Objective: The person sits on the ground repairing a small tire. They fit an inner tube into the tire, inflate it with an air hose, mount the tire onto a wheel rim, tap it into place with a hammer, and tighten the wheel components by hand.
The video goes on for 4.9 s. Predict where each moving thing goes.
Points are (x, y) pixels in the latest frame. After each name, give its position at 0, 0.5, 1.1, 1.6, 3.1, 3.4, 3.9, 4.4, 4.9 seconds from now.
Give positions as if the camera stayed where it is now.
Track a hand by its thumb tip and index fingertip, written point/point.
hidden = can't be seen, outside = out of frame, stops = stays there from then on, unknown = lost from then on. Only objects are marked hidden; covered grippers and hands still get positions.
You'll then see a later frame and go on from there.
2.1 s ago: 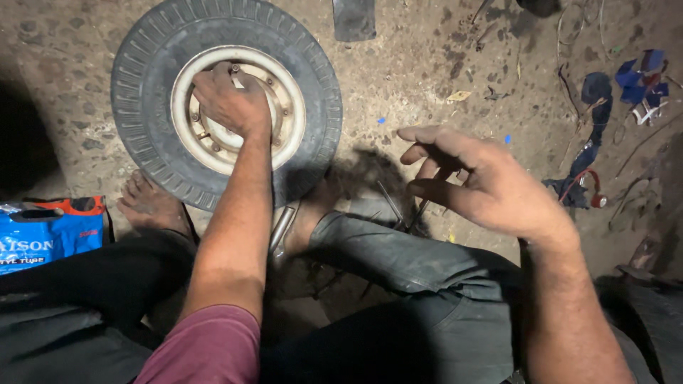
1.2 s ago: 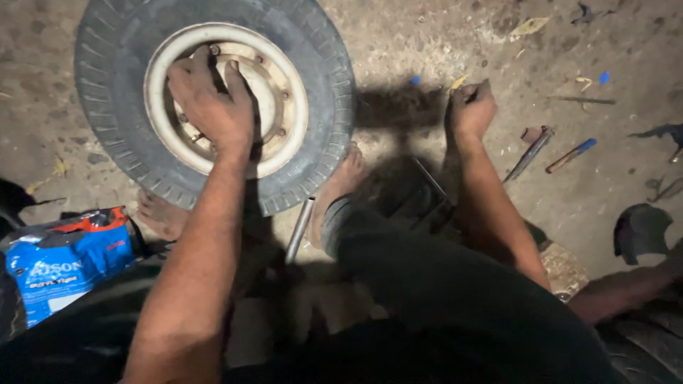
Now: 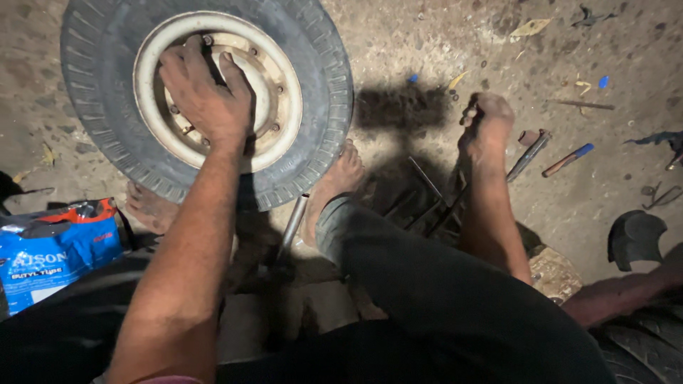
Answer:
left hand: (225, 60)/(197, 34) (228, 56)/(198, 33) (226, 60)/(198, 32) (207, 71)/(196, 57) (249, 51)/(244, 46) (253, 64)/(247, 43) (320, 138)/(322, 125) (273, 91)/(268, 88) (334, 136)/(326, 110)
right hand: (478, 99)/(478, 97) (458, 95)/(458, 103) (496, 59)/(498, 62) (487, 57)/(490, 55) (373, 105)/(367, 98) (366, 103)/(362, 98) (337, 121)/(335, 114) (364, 108)/(361, 98) (360, 109)/(358, 110)

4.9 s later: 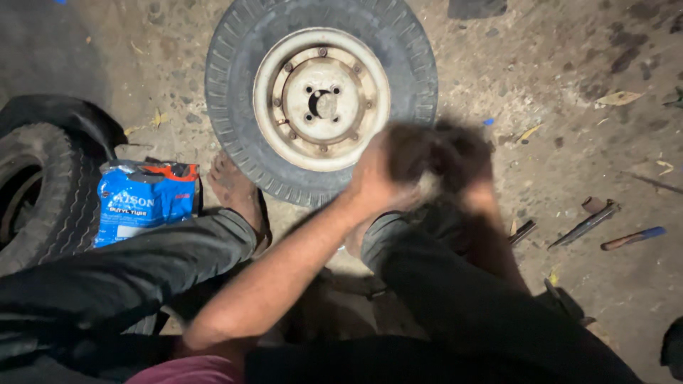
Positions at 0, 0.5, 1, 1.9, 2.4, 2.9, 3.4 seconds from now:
left hand: (416, 157)/(416, 131) (373, 102)/(372, 95) (362, 77)/(354, 65) (360, 77)/(353, 65) (354, 85)/(348, 66) (356, 70)/(346, 54) (495, 169)/(516, 131)
right hand: (439, 139)/(436, 140) (424, 142)/(413, 131) (416, 145)/(412, 146) (433, 148)/(428, 137) (443, 137)/(442, 131) (651, 195)/(658, 181) (511, 145)/(557, 150)

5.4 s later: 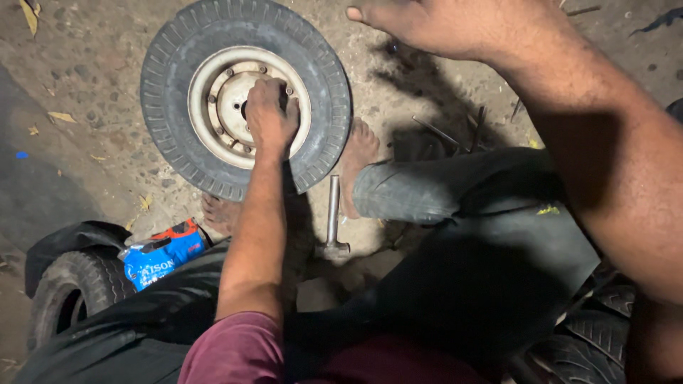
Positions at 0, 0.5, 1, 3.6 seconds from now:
metal T-handle socket wrench: (470, 144) (470, 144) (470, 144) (334, 142)
left hand: (288, 98)/(284, 88) (293, 97)/(287, 83) (298, 127)/(294, 101) (187, 168)/(150, 144)

